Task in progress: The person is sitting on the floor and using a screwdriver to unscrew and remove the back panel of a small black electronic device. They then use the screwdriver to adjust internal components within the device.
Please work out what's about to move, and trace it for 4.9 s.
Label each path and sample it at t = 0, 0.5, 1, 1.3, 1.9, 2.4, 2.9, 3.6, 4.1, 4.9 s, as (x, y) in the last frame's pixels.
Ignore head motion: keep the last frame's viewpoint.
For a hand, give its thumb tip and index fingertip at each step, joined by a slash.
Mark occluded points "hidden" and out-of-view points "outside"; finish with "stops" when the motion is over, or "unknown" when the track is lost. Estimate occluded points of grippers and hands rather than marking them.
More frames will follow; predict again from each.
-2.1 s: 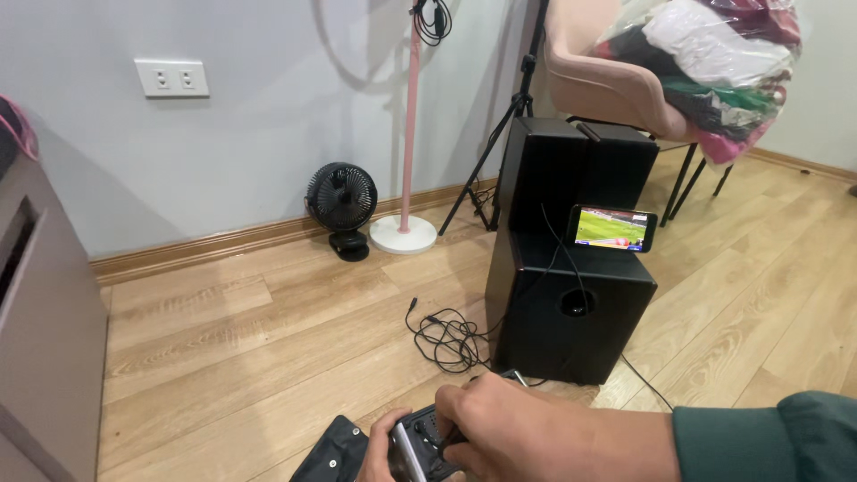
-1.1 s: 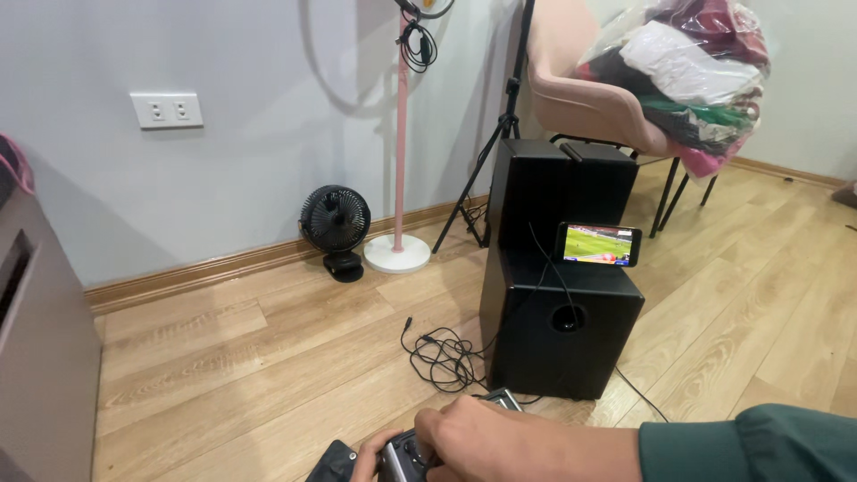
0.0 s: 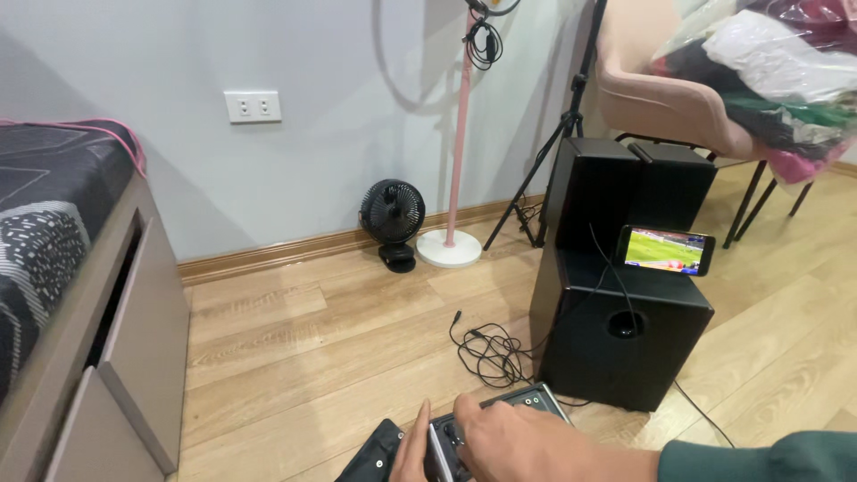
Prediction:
right hand: (458, 464)/(471, 440) (483, 419)/(492, 414) (468, 434)/(481, 431) (469, 440)/(477, 435) (472, 441)/(477, 443) (469, 435)/(480, 441) (474, 440)/(485, 442) (478, 438)/(484, 447) (476, 439)/(489, 447) (470, 442)/(470, 436)

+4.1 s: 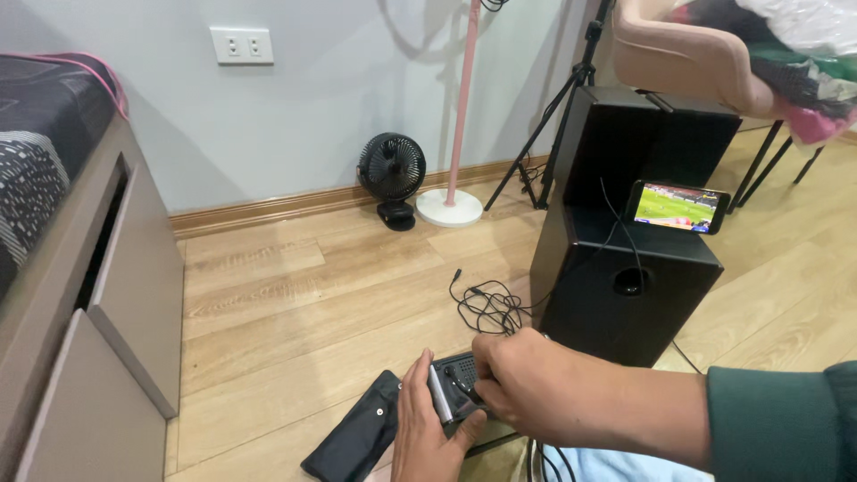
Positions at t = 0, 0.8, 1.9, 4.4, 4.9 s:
black-handled screwdriver: (471, 394) (472, 381) (493, 344) stops
left hand: (483, 411)/(426, 351) (489, 403)/(437, 346) (489, 401)/(438, 343) (184, 389)/(152, 255) (485, 405)/(453, 344)
right hand: (484, 381)/(497, 389) (478, 384)/(477, 379) (465, 368)/(473, 361) (467, 381)/(436, 370) (467, 396)/(447, 360)

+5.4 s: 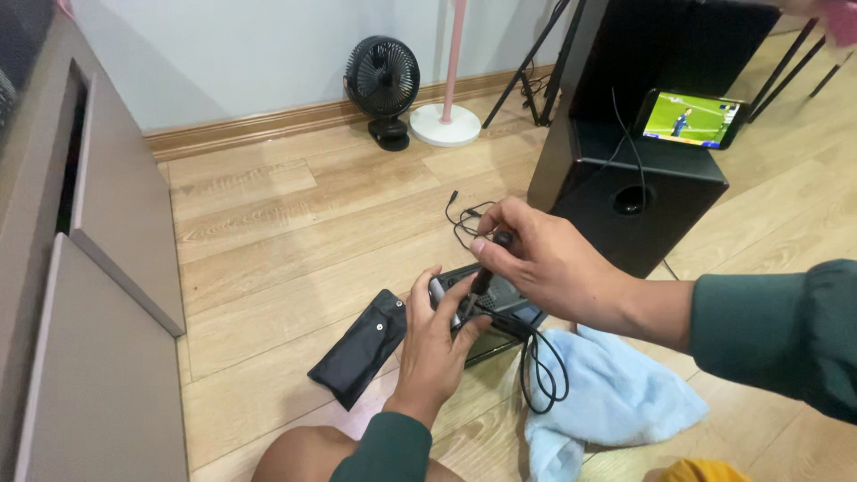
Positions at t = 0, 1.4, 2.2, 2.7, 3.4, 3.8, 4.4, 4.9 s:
black-handled screwdriver: (487, 269) (468, 294) (468, 290) (466, 293) (466, 293) (470, 287) (466, 297) (465, 299)
left hand: (484, 318)/(475, 281) (474, 323)/(460, 285) (473, 321)/(450, 278) (474, 319)/(452, 275) (475, 319)/(455, 279) (475, 318)/(452, 273) (473, 319)/(442, 272) (474, 320)/(438, 273)
right hand: (474, 251)/(485, 245) (472, 271)/(491, 288) (468, 268)/(491, 274) (467, 269)/(490, 276) (467, 277)/(489, 282) (473, 264)/(484, 269) (462, 282)/(483, 282) (463, 292)/(474, 290)

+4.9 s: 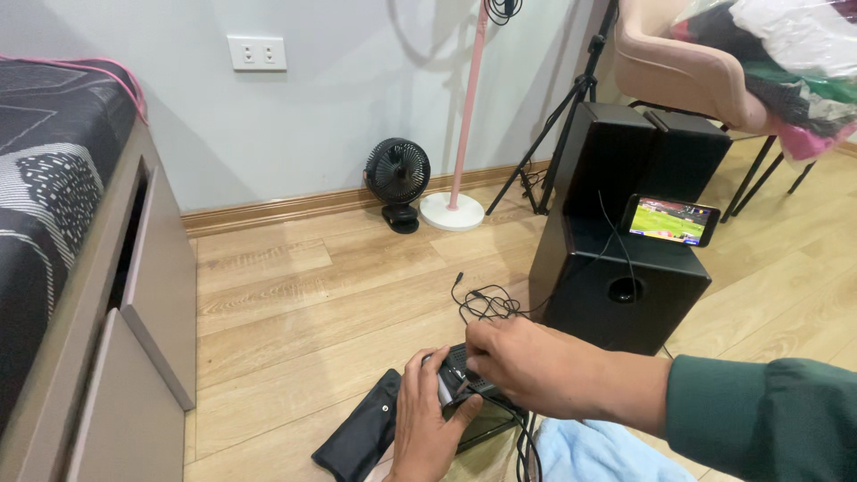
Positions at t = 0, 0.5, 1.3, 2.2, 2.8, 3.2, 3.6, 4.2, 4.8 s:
right hand: (471, 367)/(481, 365) (483, 375)/(495, 367) (479, 355)/(496, 354) (468, 354)/(486, 362) (471, 356)/(480, 361) (475, 359)/(482, 354) (480, 357)/(482, 357) (478, 359)/(483, 361) (501, 378)/(483, 352)

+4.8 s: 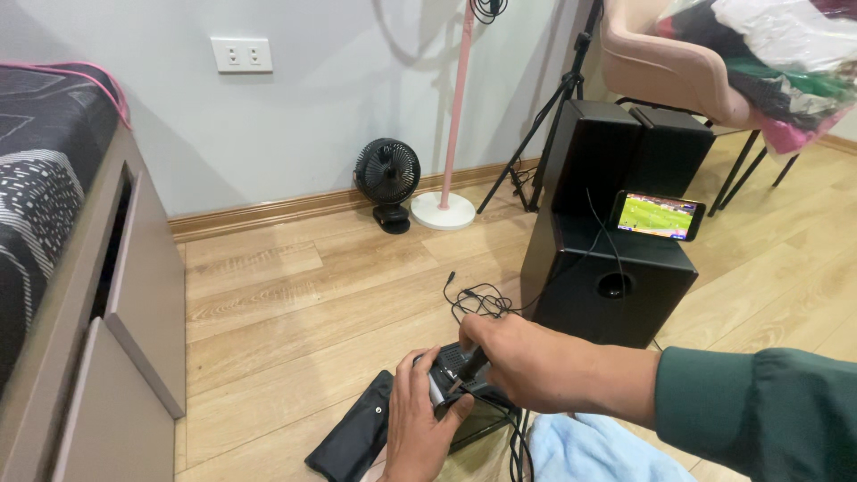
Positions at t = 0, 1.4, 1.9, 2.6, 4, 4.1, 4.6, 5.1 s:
right hand: (492, 376)/(474, 350) (465, 361)/(473, 357) (480, 372)/(477, 354) (466, 350)/(470, 348) (468, 355)/(472, 356) (465, 351)/(476, 357) (468, 349)/(478, 352) (467, 357)/(474, 355)

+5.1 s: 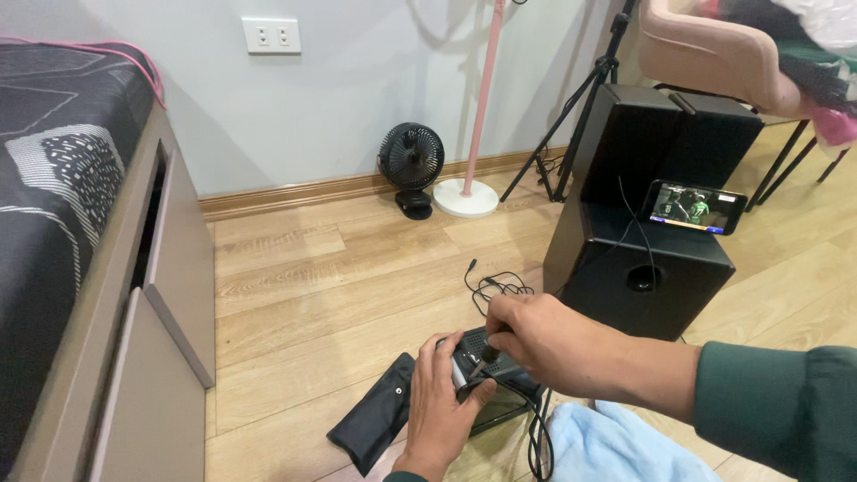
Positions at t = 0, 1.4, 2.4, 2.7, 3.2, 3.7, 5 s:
black-handled screwdriver: (490, 351) (491, 355) (490, 354) (492, 347) (488, 350) (484, 345) (485, 331)
right hand: (493, 341)/(500, 340) (496, 338)/(504, 336) (498, 346)/(501, 345) (500, 350)/(493, 335) (481, 326)/(493, 341) (484, 326)/(480, 329) (491, 312)/(471, 307)

